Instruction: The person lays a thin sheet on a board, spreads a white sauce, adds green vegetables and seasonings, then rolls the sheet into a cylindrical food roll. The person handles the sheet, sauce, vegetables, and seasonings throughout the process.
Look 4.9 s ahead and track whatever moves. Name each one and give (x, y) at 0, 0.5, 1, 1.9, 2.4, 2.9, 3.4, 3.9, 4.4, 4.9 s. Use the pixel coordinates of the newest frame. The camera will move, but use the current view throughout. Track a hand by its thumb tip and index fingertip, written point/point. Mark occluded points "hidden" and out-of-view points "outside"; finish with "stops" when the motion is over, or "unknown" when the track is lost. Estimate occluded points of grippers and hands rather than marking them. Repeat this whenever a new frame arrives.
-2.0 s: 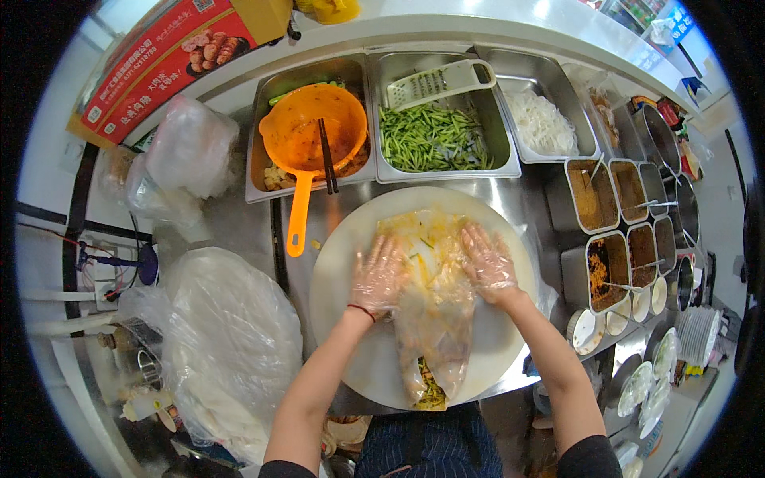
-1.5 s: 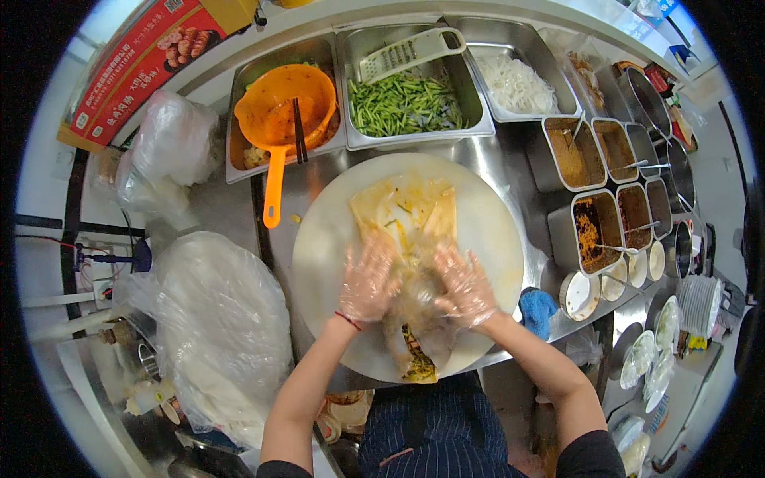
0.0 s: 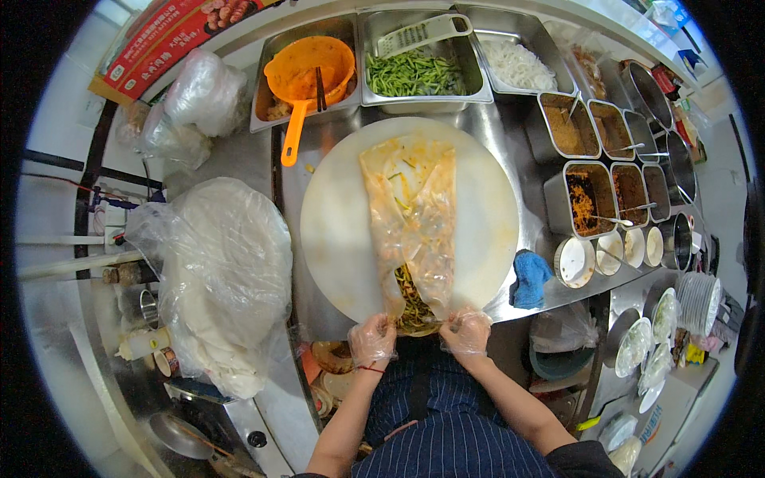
thin translucent food sheet with vegetable filling: (412, 233) (412, 230) (412, 228) (410, 217) (411, 207) (413, 203) (411, 190) (403, 189) (415, 178) (407, 169)
left hand: (391, 324)/(384, 316) (385, 329)/(375, 314) (387, 318)/(380, 312) (403, 275)/(392, 249) (432, 278)/(425, 234) (423, 246)/(411, 222) (406, 240)/(405, 194) (400, 205)/(396, 185) (406, 205)/(401, 167) (395, 199)/(390, 148)
right hand: (448, 321)/(454, 324) (440, 323)/(450, 318) (452, 316)/(450, 312) (442, 276)/(439, 246) (439, 241)/(449, 231) (436, 251)/(419, 224) (426, 224)/(416, 191) (428, 217)/(410, 174) (432, 196)/(429, 143) (419, 181)/(406, 154)

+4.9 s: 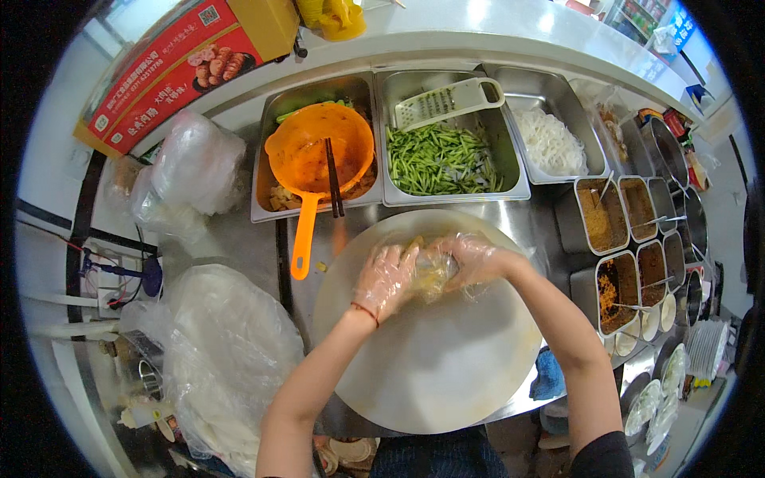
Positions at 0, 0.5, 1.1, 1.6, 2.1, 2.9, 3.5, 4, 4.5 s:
thin translucent food sheet with vegetable filling: (432, 271) (438, 332) (418, 287) (434, 317) (451, 315) stops
left hand: (418, 303)/(414, 247) (424, 355)/(424, 324) (409, 323)/(397, 262) (426, 336)/(398, 282) (450, 398)/(448, 393) (461, 419)/(463, 416) (394, 404)/(393, 394) (393, 400)/(394, 389) (307, 411)/(365, 385)
right hand: (445, 287)/(431, 253) (457, 359)/(453, 314) (445, 312)/(441, 264) (457, 340)/(461, 280) (550, 382)/(468, 407) (519, 467)/(476, 431) (567, 410)/(496, 414) (549, 389)/(510, 373) (375, 399)/(374, 391)

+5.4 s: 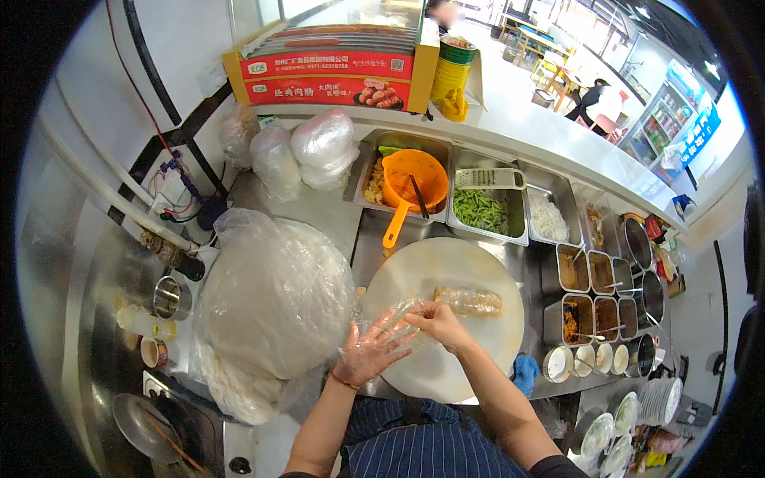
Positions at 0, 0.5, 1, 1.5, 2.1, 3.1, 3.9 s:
thin translucent food sheet with vegetable filling: (467, 302) (467, 302) (467, 302) (467, 302) (467, 302) (467, 302) (462, 282)
clear plastic bag: hidden hidden hidden hidden (399, 268) (493, 291) (462, 278)
left hand: (350, 320)/(392, 310) (347, 322)/(358, 307) (356, 294)/(358, 282) (314, 122)/(313, 118) (332, 290)/(331, 241) (471, 294)/(463, 285) (430, 261)/(423, 260)
right hand: (408, 316)/(407, 318) (413, 286)/(423, 261) (367, 363)/(363, 334) (435, 366)/(440, 354) (434, 246)/(415, 242) (518, 314)/(519, 303) (494, 275)/(494, 278)

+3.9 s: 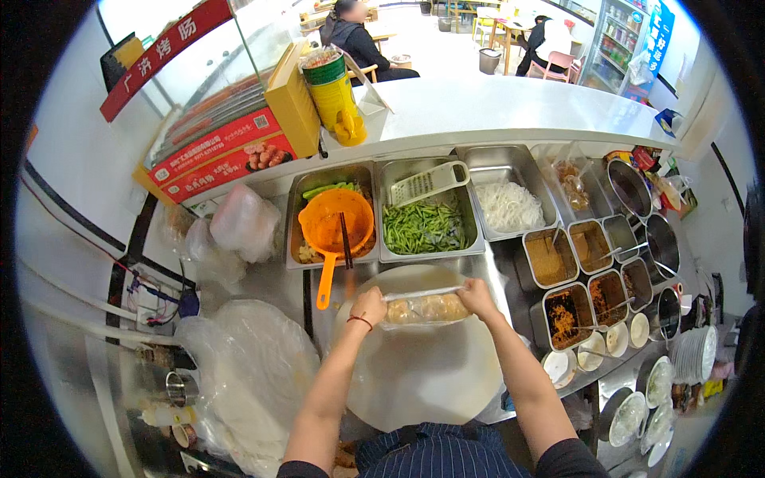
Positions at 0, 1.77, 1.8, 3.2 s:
thin translucent food sheet with vegetable filling: (424, 310) (440, 351) (437, 348) (442, 360)
clear plastic bag: (423, 306) (440, 346) (441, 341) (455, 358)
left hand: (383, 299)/(378, 299) (392, 325)/(390, 322) (389, 317)/(389, 313) (349, 371)/(340, 350)
right hand: (458, 291)/(461, 292) (441, 364)/(433, 340) (442, 369)/(431, 342) (392, 342)/(379, 345)

